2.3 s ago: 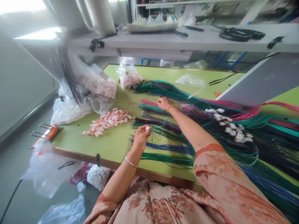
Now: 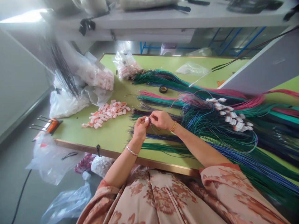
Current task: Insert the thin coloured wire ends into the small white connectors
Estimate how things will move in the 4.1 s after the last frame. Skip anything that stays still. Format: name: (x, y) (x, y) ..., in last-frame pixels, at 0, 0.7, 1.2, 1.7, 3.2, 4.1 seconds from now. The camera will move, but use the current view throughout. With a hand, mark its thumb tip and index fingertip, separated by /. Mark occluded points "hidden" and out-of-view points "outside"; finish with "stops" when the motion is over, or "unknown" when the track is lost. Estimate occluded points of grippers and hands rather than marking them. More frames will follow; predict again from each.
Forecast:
small white connector: (147, 119) (150, 117) (160, 111) (144, 110) (231, 108) hidden
left hand: (150, 119)/(146, 118) (151, 116)/(149, 115) (148, 116)/(148, 114) (141, 114)/(151, 112) (158, 120)/(159, 112) (105, 124)/(108, 121)
right hand: (151, 119)/(151, 119) (154, 124)/(152, 115) (226, 101)/(231, 99) (149, 120)/(148, 106) (222, 110)/(243, 103) (153, 144)/(151, 145)

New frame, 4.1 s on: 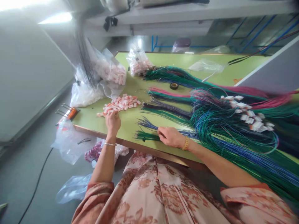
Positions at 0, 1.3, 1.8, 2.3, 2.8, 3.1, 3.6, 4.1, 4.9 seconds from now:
small white connector: hidden (135, 127) (135, 127) (141, 127) (141, 128) (141, 127) (142, 130) stops
left hand: (117, 114)/(120, 111) (136, 129)/(135, 125) (135, 128)/(134, 124) (141, 128)/(141, 123) (143, 130)/(142, 125) (144, 129)/(141, 125) (144, 131)/(142, 128) stops
right hand: (161, 136)/(159, 136) (145, 129)/(145, 130) (144, 129)/(145, 130) (147, 131)/(149, 133) (146, 131)/(149, 134) (146, 131)/(147, 134) (146, 134)/(145, 136) (154, 126)/(155, 128) (142, 122)/(143, 124)

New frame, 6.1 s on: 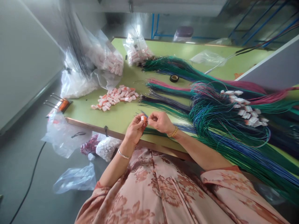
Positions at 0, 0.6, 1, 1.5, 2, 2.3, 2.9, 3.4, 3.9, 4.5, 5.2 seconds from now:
thin black wire: hidden hidden hidden hidden (148, 99) (145, 106) (149, 117) stops
right hand: (148, 121)/(150, 123) (146, 122)/(148, 124) (147, 122)/(149, 124) (150, 101)/(150, 102) (151, 100)/(150, 101) (147, 108)/(147, 109) (150, 119)/(152, 121) (150, 119)/(152, 122) (150, 121)/(150, 122) (150, 122)/(151, 124) (149, 117)/(151, 120)

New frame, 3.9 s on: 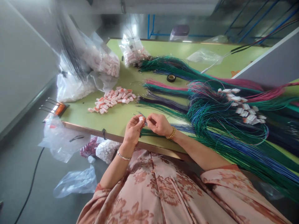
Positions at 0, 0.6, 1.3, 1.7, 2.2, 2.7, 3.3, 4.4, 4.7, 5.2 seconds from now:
small white connector: (142, 119) (142, 119) (142, 117) (143, 116) (143, 117) (143, 117) (142, 114) (145, 115) (145, 114) (146, 112)
thin dark wire: hidden hidden hidden hidden hidden (141, 95) (146, 110) (148, 115) (148, 114) (154, 117)
left hand: (144, 119)/(142, 117) (145, 119)/(143, 116) (144, 117)/(141, 115) (146, 117)/(144, 114) (146, 118)/(144, 115) (145, 118)/(143, 115) (145, 115)/(142, 112) (148, 116)/(145, 113) (148, 115)/(145, 112) (150, 112)/(146, 111)
right hand: (147, 123)/(148, 124) (147, 124)/(148, 126) (147, 119)/(148, 122) (156, 100)/(156, 101) (157, 99)/(156, 98) (143, 96)/(142, 97) (148, 112)/(149, 113) (148, 115)/(153, 119) (148, 116)/(151, 119) (153, 108)/(153, 110)

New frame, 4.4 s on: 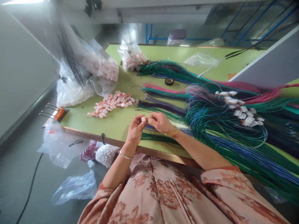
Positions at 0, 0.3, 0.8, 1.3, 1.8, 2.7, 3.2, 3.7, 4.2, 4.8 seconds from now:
small white connector: (143, 119) (144, 118) (145, 117) (145, 116) (145, 116) (146, 108) (148, 109) stops
thin dark green wire: hidden hidden hidden hidden (156, 95) (150, 106) (151, 108) (151, 111) (150, 111) hidden
left hand: (147, 120)/(144, 117) (147, 119)/(144, 116) (148, 117)/(145, 115) (148, 117)/(145, 114) (148, 117)/(145, 114) (149, 110)/(146, 106) (150, 110)/(147, 106) stops
right hand: (147, 119)/(151, 123) (147, 120)/(150, 123) (151, 112)/(151, 114) (158, 99)/(157, 100) (158, 99)/(157, 98) (152, 108)/(152, 108) (152, 111)/(153, 111) (152, 112)/(152, 113) (151, 112)/(152, 114) (152, 94)/(152, 96)

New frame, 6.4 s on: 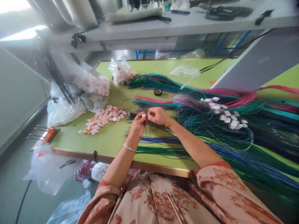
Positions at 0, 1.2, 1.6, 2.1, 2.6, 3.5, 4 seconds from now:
thin pink wire: hidden hidden (144, 98) (147, 92) (141, 105) (173, 105) (171, 107)
right hand: (148, 117)/(149, 118) (148, 100)/(147, 101) (146, 101)/(145, 100) (148, 92)/(149, 94) (143, 107)/(144, 108) (149, 115)/(151, 118) (149, 117)/(149, 119)

